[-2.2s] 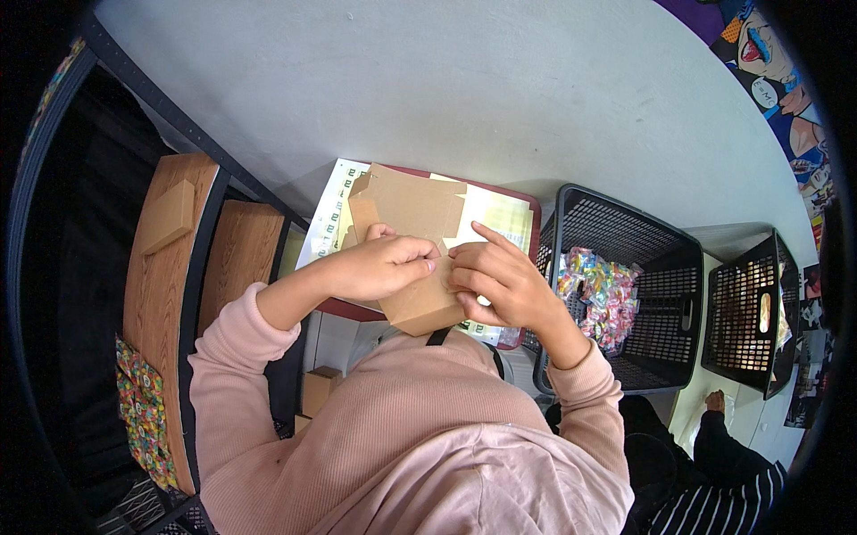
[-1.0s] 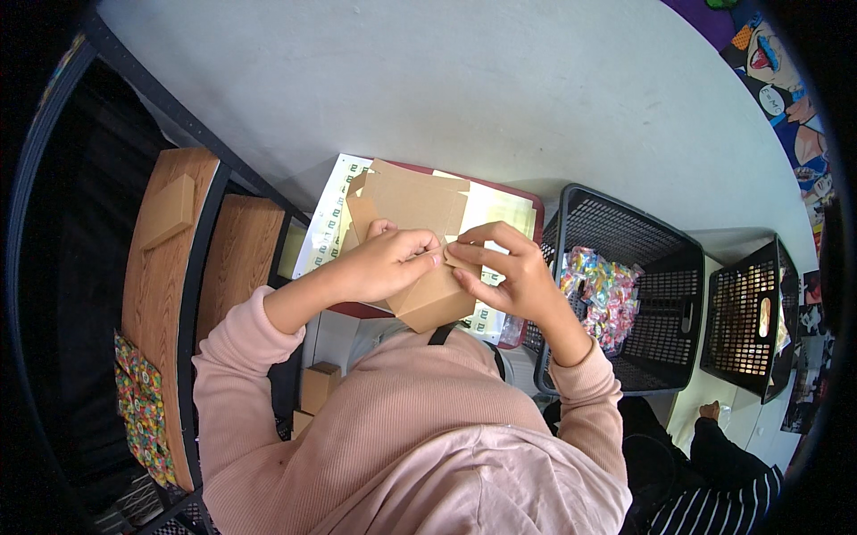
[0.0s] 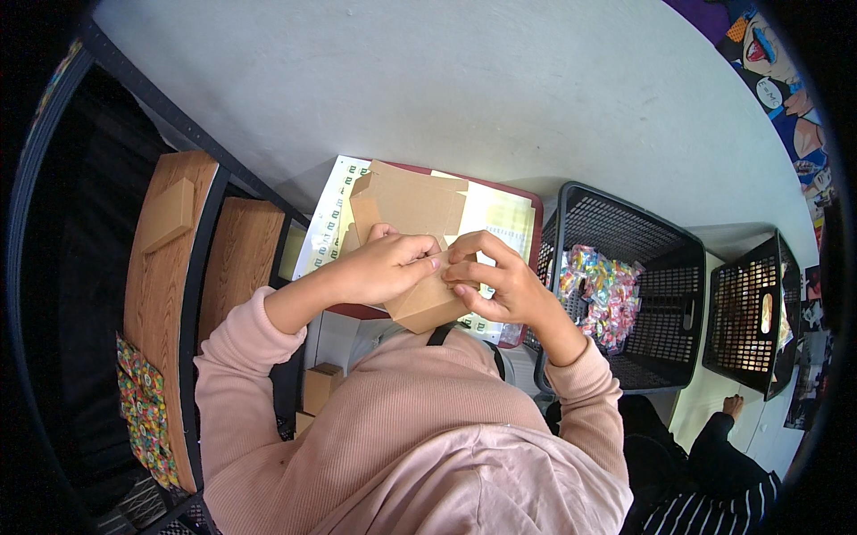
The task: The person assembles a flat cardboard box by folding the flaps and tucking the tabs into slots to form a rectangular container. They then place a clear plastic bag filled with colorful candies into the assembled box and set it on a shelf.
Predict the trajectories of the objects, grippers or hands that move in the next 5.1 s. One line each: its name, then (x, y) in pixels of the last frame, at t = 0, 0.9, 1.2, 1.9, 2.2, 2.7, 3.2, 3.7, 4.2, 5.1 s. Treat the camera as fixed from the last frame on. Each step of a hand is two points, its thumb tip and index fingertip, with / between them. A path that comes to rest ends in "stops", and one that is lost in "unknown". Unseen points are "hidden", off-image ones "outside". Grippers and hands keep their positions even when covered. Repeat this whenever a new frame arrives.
brown folding cardboard box: (408, 267) (407, 267) (408, 267) (418, 252) (423, 242) (418, 259) (417, 255) (433, 195) (439, 241) (449, 234)
left hand: (436, 264)/(429, 268) (435, 263)/(426, 268) (435, 262)/(426, 268) (454, 302)/(446, 260) (450, 308)/(449, 249) (423, 317)/(431, 271) (424, 314)/(414, 290) (408, 252)/(373, 211) (385, 280)/(387, 242) (449, 238)/(441, 220)
right hand: (460, 288)/(453, 274) (464, 290)/(461, 276) (460, 289)/(456, 267) (458, 275)/(462, 240) (458, 270)/(464, 228) (464, 296)/(460, 240) (456, 298)/(454, 263) (422, 287)/(419, 267) (522, 209)/(535, 186) (490, 236)/(490, 213)

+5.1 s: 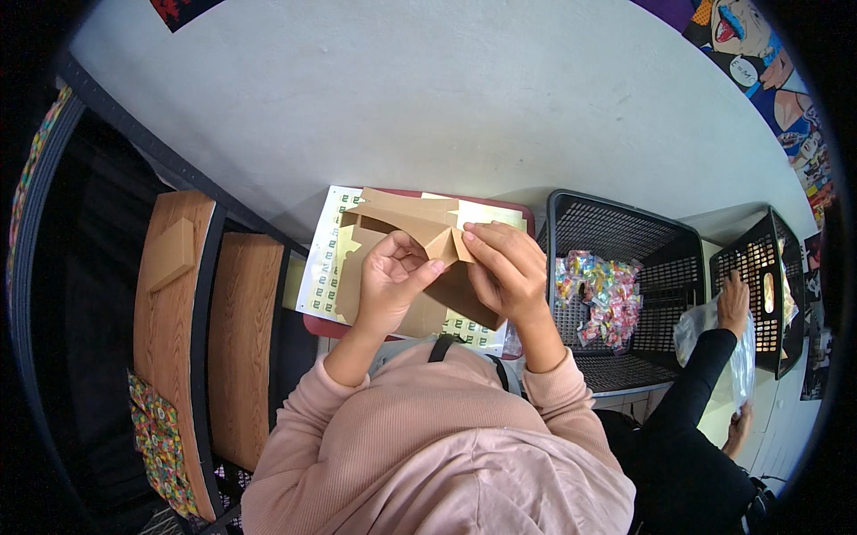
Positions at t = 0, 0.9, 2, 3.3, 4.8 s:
brown folding cardboard box: (435, 257) (410, 254) (409, 257) (409, 259) (417, 271)
left hand: (436, 261)/(426, 244) (424, 241)/(404, 233) (414, 251)/(410, 251) (412, 249)/(411, 246) (415, 257)/(412, 232)
right hand: (475, 254)/(471, 233) (440, 236)/(439, 225) (432, 248)/(441, 238) (431, 246)/(437, 237) (433, 262)/(439, 241)

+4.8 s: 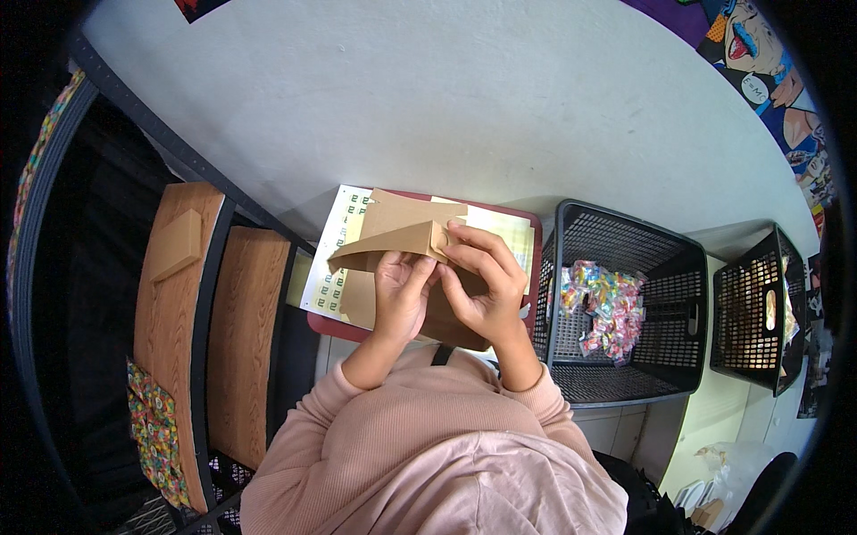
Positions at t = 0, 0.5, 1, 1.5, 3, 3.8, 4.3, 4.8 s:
brown folding cardboard box: (428, 274) (452, 283) (462, 318) (459, 318) (453, 314) stops
left hand: (427, 260)/(425, 235) (420, 277)/(420, 229) (427, 246)/(435, 230) (418, 245)/(421, 234) (412, 244)/(413, 234) (407, 244)/(406, 238) stops
right hand: (445, 266)/(453, 245) (486, 229)/(483, 197) (450, 249)/(455, 233) (444, 254)/(450, 246) (434, 242)/(432, 235) (433, 253)/(434, 243) stops

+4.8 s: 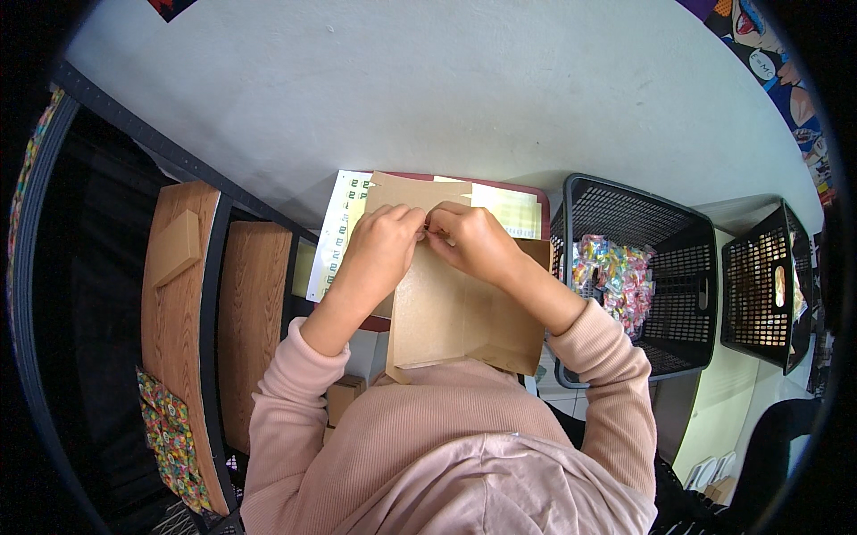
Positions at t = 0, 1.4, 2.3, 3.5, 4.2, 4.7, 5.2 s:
brown folding cardboard box: (463, 300) (379, 222) (379, 224) (400, 224) (406, 223) (426, 243) (410, 245)
left hand: (412, 234)/(413, 228) (450, 212)/(434, 181) (448, 220)/(429, 193) (427, 250)/(406, 210) (427, 252)/(416, 213) (454, 245)/(445, 208) (460, 253)/(444, 209)
right hand: (438, 236)/(440, 230) (471, 204)/(470, 187) (466, 215)/(470, 200) (459, 236)/(465, 216) (452, 257)/(450, 237) (483, 209)/(494, 192) (483, 195)/(486, 169)

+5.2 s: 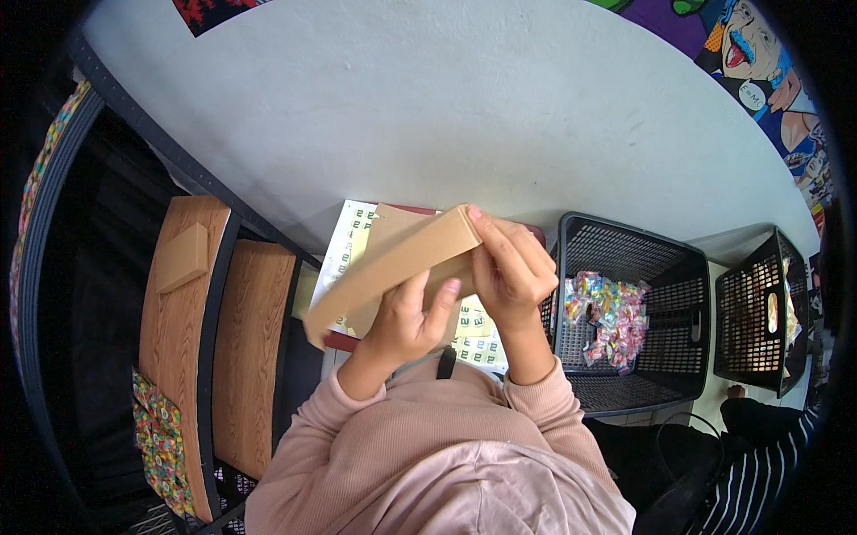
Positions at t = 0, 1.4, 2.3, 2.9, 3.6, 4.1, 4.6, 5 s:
brown folding cardboard box: (408, 274) (424, 283) (393, 238) (393, 244) (412, 273) (411, 264) stops
left hand: (454, 284)/(441, 243) (418, 279)/(415, 235) (416, 246)/(437, 240) (431, 243)/(439, 242) (439, 272)/(442, 273) (452, 283)/(454, 277) (449, 268)/(457, 265) (450, 271)/(453, 270)
right hand: (477, 232)/(479, 209) (518, 233)/(532, 210) (495, 250)/(493, 242) (468, 259)/(475, 256) (454, 283)/(460, 271) (459, 271)/(464, 263) (464, 261)/(465, 254) (464, 266)/(462, 257)

